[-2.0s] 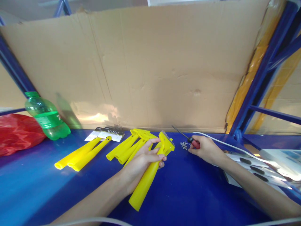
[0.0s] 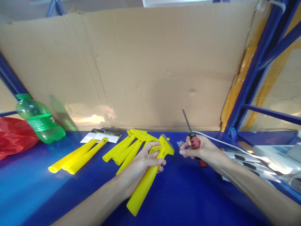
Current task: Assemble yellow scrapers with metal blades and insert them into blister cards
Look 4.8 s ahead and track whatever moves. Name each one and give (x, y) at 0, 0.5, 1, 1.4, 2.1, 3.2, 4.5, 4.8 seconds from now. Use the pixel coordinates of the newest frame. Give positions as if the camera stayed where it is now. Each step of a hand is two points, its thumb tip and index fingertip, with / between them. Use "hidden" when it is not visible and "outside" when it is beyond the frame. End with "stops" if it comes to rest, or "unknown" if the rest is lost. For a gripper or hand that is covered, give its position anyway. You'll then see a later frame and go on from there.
yellow scraper: (150, 175) (151, 177) (153, 178) (155, 180) (155, 181) (155, 182) (150, 176) (149, 177)
red and black screwdriver: (194, 139) (194, 142) (192, 140) (189, 140) (190, 140) (190, 141) (197, 153) (196, 153)
left hand: (165, 161)/(159, 144) (167, 162)/(162, 146) (169, 165)/(164, 147) (171, 166)/(167, 148) (172, 167)/(168, 149) (173, 170)/(171, 150) (164, 160)/(157, 145) (164, 159)/(158, 146)
right hand: (178, 154)/(188, 146) (177, 152)/(189, 146) (175, 151)/(188, 146) (170, 150)/(184, 145) (171, 152)/(185, 146) (172, 151)/(188, 150) (192, 158)/(186, 151) (192, 158)/(186, 152)

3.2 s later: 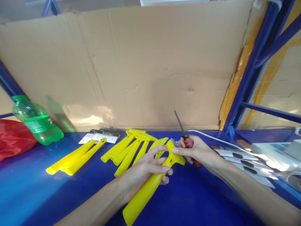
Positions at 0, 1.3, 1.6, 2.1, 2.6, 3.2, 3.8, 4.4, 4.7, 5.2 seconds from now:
yellow scraper: (152, 182) (148, 176) (148, 176) (147, 175) (144, 170) (145, 173) (146, 176) (143, 171) stops
red and black screwdriver: (187, 140) (195, 152) (194, 152) (193, 150) (187, 142) (191, 144) (190, 142) (186, 141) (188, 141) (186, 141)
left hand: (171, 170)/(169, 150) (162, 159)/(156, 145) (161, 159)/(156, 145) (162, 158)/(157, 143) (157, 153)/(150, 141) (159, 157)/(154, 143) (161, 158)/(155, 143) (157, 153)/(152, 141) stops
right hand: (170, 151)/(185, 149) (190, 157)/(184, 150) (190, 157)/(184, 151) (197, 160)/(189, 145) (191, 141)/(191, 132) (195, 142)/(196, 131) (198, 136)/(196, 132) (194, 142)/(196, 131) (199, 129)/(195, 135) (199, 131)/(195, 131)

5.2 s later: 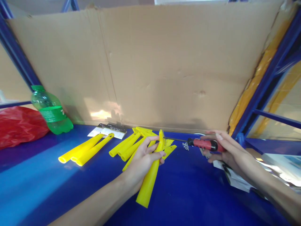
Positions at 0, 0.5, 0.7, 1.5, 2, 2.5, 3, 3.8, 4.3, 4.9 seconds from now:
right hand: (212, 135)/(207, 134) (209, 141)/(208, 132) (213, 134)/(207, 138) (211, 135)/(208, 135) (213, 132)/(213, 138) (212, 133)/(209, 140) (214, 131)/(210, 139) (206, 147)/(208, 138) (209, 142)/(208, 138) (205, 150)/(208, 140)

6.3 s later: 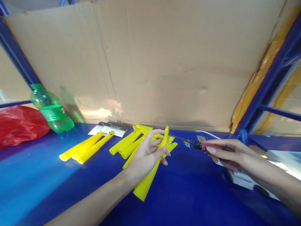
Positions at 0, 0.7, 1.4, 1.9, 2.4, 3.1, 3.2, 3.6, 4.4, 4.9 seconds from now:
yellow scraper: (153, 165) (150, 163) (155, 165) (167, 164) (173, 166) (174, 171) (175, 170) (173, 168) (180, 166) (174, 162)
red and black screwdriver: (202, 146) (196, 158) (195, 162) (202, 164) stops
black and white blister card: hidden hidden hidden hidden hidden (234, 151) (234, 148) (232, 138) (208, 144) (197, 137)
left hand: (172, 146)/(165, 134) (170, 140)/(163, 133) (171, 142)/(165, 136) (184, 140)/(178, 133) (196, 145)/(184, 136) (198, 149)/(185, 137) (198, 149)/(186, 139) (193, 146)/(185, 140) (206, 150)/(187, 144) (193, 138)/(179, 144)
right hand: (205, 146)/(200, 146) (193, 161)/(186, 153) (186, 161)/(181, 155) (218, 139)/(212, 137) (209, 144)/(209, 142) (230, 148)/(222, 142) (232, 143)/(222, 138) (238, 131)/(227, 128) (222, 128)/(218, 127) (210, 138)/(211, 130)

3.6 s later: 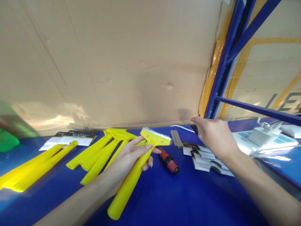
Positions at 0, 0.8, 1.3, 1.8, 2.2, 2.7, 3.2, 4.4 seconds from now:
yellow scraper: (135, 172) (140, 169) (133, 166) (125, 167) (124, 164) (124, 140) (144, 147) (169, 172)
black and white blister card: (195, 129) (169, 139) (159, 135) (154, 138) (164, 124) (158, 145) (143, 154) (146, 148)
left hand: (155, 145)/(151, 139) (166, 147)/(150, 143) (154, 136)/(141, 145) (143, 133)/(131, 144) (132, 134)/(132, 136) (116, 123)/(117, 119) (137, 129)/(134, 123) (151, 149)/(152, 146)
right hand: (198, 123)/(191, 121) (181, 122)/(179, 122) (171, 133)/(172, 125) (163, 147)/(162, 142) (172, 132)/(171, 131) (167, 146)/(165, 141) (155, 154)/(158, 151) (153, 143)/(161, 138)

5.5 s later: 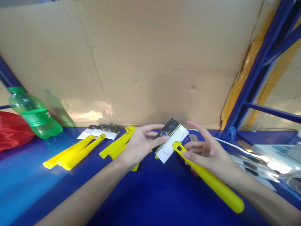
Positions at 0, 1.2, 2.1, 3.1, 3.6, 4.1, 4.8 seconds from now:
yellow scraper: (197, 167) (153, 170) (95, 145) (94, 142) (86, 151) stops
black and white blister card: (171, 140) (168, 131) (123, 125) (110, 133) (100, 132) stops
left hand: (172, 137)/(168, 127) (152, 124)/(152, 130) (90, 150)/(90, 148) (92, 147)/(102, 146) (122, 129)/(129, 129) (163, 136)/(167, 137) (167, 156)/(169, 156)
right hand: (183, 153)/(185, 123) (164, 131)/(166, 139) (112, 124)/(120, 121) (106, 137)/(104, 138) (127, 146)/(127, 153) (189, 134)/(183, 135) unknown

